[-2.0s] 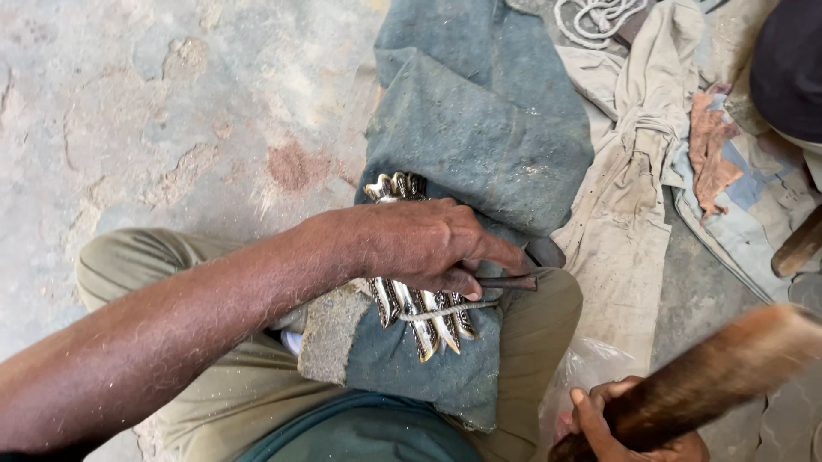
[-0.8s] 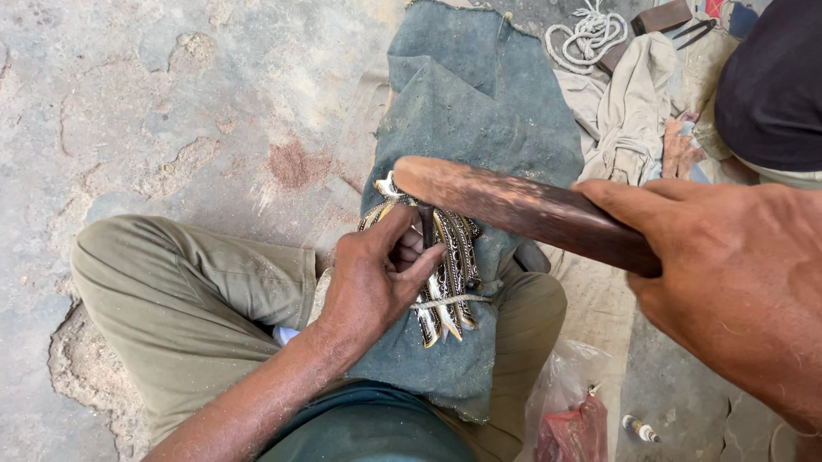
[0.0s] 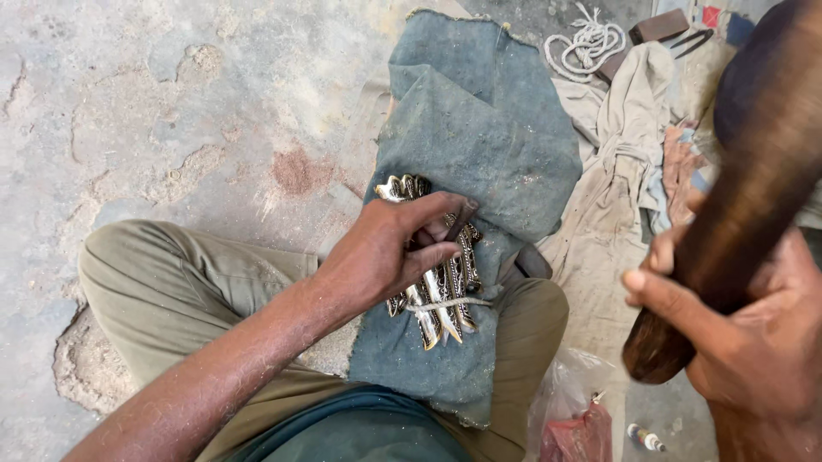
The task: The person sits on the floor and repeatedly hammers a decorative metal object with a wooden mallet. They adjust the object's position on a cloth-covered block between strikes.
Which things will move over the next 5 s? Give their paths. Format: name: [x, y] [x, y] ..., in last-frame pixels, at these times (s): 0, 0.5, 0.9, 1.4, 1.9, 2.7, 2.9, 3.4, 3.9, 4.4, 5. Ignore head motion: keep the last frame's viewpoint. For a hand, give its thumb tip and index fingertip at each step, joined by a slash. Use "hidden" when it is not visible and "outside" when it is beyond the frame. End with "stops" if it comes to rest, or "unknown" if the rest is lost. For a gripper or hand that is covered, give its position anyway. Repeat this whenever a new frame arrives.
wooden mallet stick: [735, 218] [634, 234] [646, 222] [613, 254] [604, 259] [659, 261] [683, 258] [632, 278] [624, 250] [630, 206] [614, 183]
small metal chisel: [457, 225] [458, 224] [457, 222] [461, 224] [464, 232] [469, 239] [471, 240] [474, 243] [461, 222] [436, 209] [445, 211]
left hand: [452, 253]/[462, 209] [461, 251]/[467, 201] [458, 252]/[463, 202] [460, 253]/[470, 203] [461, 258]/[473, 209] [458, 267]/[480, 224] [459, 267]/[479, 227] [462, 268]/[482, 229] [462, 249]/[481, 207] [449, 239]/[432, 208] [448, 243]/[447, 194]
right hand: [632, 271]/[675, 210] [655, 310]/[659, 253] [663, 303]/[662, 229] [651, 307]/[646, 253] [647, 311]/[650, 253] [640, 320]/[654, 274] [648, 332]/[663, 281] [648, 336]/[657, 288] [671, 312]/[676, 262] [675, 270]/[683, 221] [645, 263]/[660, 211]

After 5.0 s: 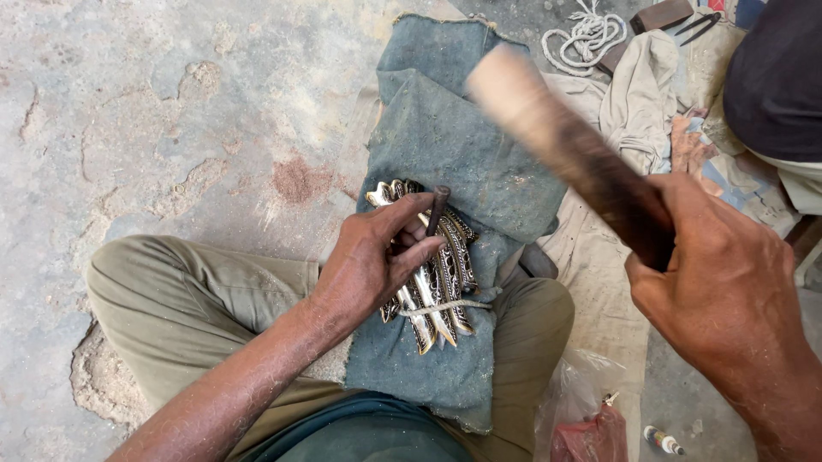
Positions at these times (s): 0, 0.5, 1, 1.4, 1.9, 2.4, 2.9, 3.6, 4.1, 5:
wooden mallet stick: [601, 180] [581, 198] [583, 239] [598, 250] [600, 252] [679, 238] [633, 182] [558, 206] [583, 190] [596, 207]
small metal chisel: [434, 214] [440, 217] [442, 223] [448, 225] [452, 229] [455, 231] [418, 210] [426, 213] [429, 214] [437, 221]
left hand: [438, 246]/[436, 197] [443, 248]/[445, 202] [444, 252]/[450, 204] [443, 254]/[456, 209] [450, 254]/[467, 210] [449, 253]/[466, 210] [432, 236]/[408, 218] [432, 241]/[427, 197] [436, 245]/[434, 195] [440, 252]/[447, 203]
right hand: [636, 259]/[649, 206] [616, 272]/[610, 227] [628, 281]/[632, 234] [639, 296]/[639, 256] [632, 301]/[645, 251] [640, 288]/[665, 259] [664, 253]/[667, 207] [622, 233]/[616, 202] [634, 250]/[634, 205] [619, 261]/[633, 223]

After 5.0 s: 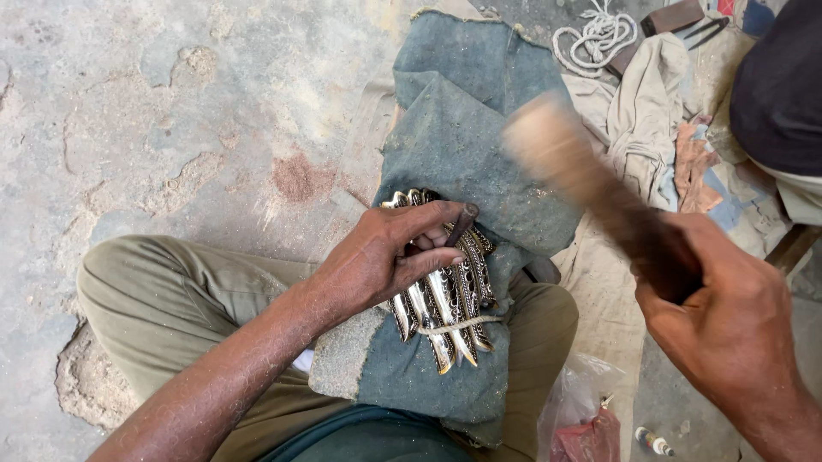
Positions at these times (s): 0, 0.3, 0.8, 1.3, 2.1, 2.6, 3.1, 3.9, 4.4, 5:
wooden mallet stick: [623, 221] [667, 223] [619, 262] [666, 183] [585, 194] [582, 209] [595, 192] [757, 208] [690, 127] [634, 183]
small metal chisel: [459, 228] [462, 231] [465, 235] [426, 200] [437, 197] [438, 197] [441, 205] [442, 187] [437, 197] [441, 178]
left hand: [461, 261]/[469, 210] [460, 265]/[473, 215] [463, 264]/[479, 218] [433, 233]/[424, 209] [442, 233]/[429, 207] [439, 230]/[441, 191] [442, 238]/[443, 201] [442, 224]/[443, 185] [440, 232]/[435, 203] [442, 213]/[444, 169]
right hand: [644, 277]/[661, 240] [647, 295]/[658, 253] [664, 306]/[668, 260] [637, 258]/[651, 227] [635, 249]/[623, 215] [639, 253]/[628, 212] [627, 257]/[629, 218] [658, 224]/[695, 181] [611, 220]/[632, 176] [626, 244]/[650, 179]

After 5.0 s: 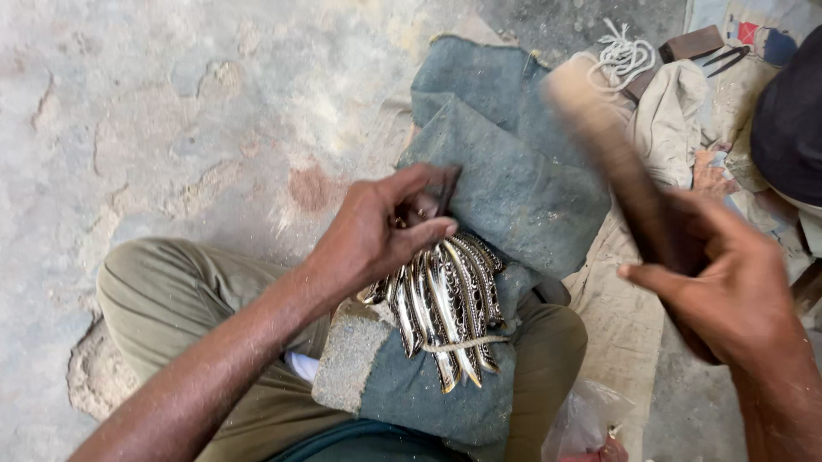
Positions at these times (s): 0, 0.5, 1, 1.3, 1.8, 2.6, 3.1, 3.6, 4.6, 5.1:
wooden mallet stick: [638, 205] [657, 220] [680, 215] [631, 249] [618, 259] [708, 247] [773, 297] [653, 266] [615, 306] [632, 302]
small metal chisel: [446, 194] [473, 210] [478, 215] [482, 219] [481, 226] [491, 229] [489, 201] [493, 222] [497, 233] [492, 239]
left hand: [446, 228]/[449, 184] [473, 238]/[479, 213] [473, 248]/[478, 204] [478, 254]/[486, 200] [477, 255]/[500, 207] [474, 258]/[502, 215] [480, 238]/[501, 187] [481, 253]/[499, 220] [469, 261]/[511, 224] [465, 264]/[509, 228]
right hand: [629, 266]/[655, 202] [658, 300]/[669, 244] [662, 292]/[681, 240] [657, 316]/[657, 261] [639, 311]/[652, 265] [647, 321]/[676, 279] [675, 317]/[716, 289] [638, 331]/[651, 300] [611, 353]/[630, 331] [615, 346]/[633, 325]

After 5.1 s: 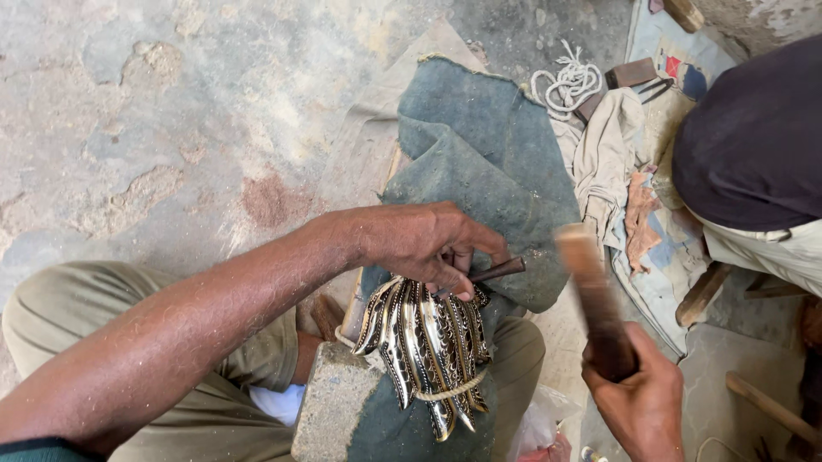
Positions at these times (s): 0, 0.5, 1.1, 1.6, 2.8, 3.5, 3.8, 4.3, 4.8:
wooden mallet stick: [601, 318] [649, 327] [598, 327] [656, 345] [642, 328] [620, 326] [606, 279] [696, 274] [599, 317]
small metal chisel: [493, 272] [492, 277] [492, 280] [496, 266] [484, 257] [484, 238] [468, 238] [468, 239] [472, 290]
left hand: [470, 298]/[507, 260] [469, 301]/[508, 264] [466, 302]/[503, 273] [478, 288]/[508, 248] [467, 286]/[497, 240] [465, 264]/[470, 242] [464, 271]/[469, 226] [460, 273]/[462, 243] [476, 324]/[480, 290]
right hand: [587, 358]/[603, 339] [590, 359]/[606, 345] [615, 350]/[611, 339] [572, 373]/[599, 354] [555, 346]/[584, 333] [554, 353]/[575, 333] [575, 331]/[589, 311] [629, 274]/[655, 250] [555, 333]/[572, 310]

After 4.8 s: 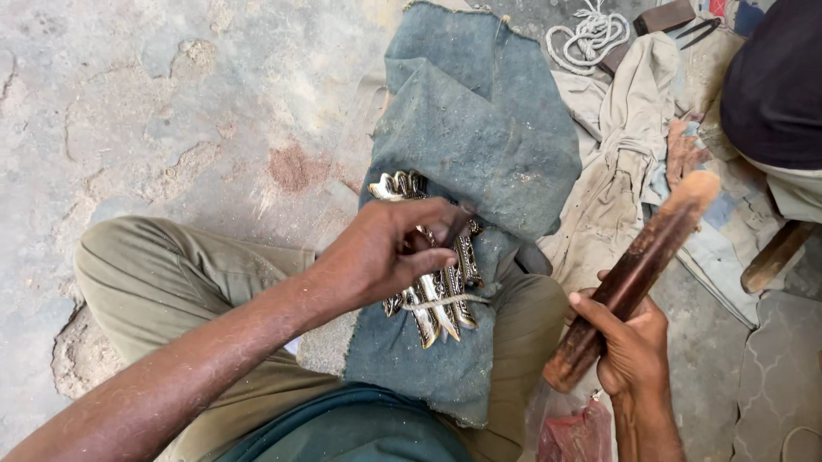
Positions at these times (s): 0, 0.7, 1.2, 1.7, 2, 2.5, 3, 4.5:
wooden mallet stick: [632, 280] [652, 236] [704, 268] [645, 261] [667, 248] [605, 248] [590, 252] [560, 281]
small metal chisel: [455, 228] [473, 241] [477, 242] [480, 225] [489, 230] [493, 230] [492, 229] [494, 238]
left hand: [459, 262]/[465, 230] [465, 265]/[476, 225] [464, 272]/[479, 223] [479, 257]/[479, 224] [485, 257]/[490, 225] [484, 261]/[496, 215] [486, 259]/[491, 221] [479, 265]/[496, 233]
right hand: [579, 297]/[602, 275] [593, 303]/[599, 276] [625, 298]/[641, 268] [577, 312]/[599, 290] [599, 297]/[619, 277] [595, 305]/[607, 273] [592, 310]/[599, 278] [563, 330]/[574, 305]

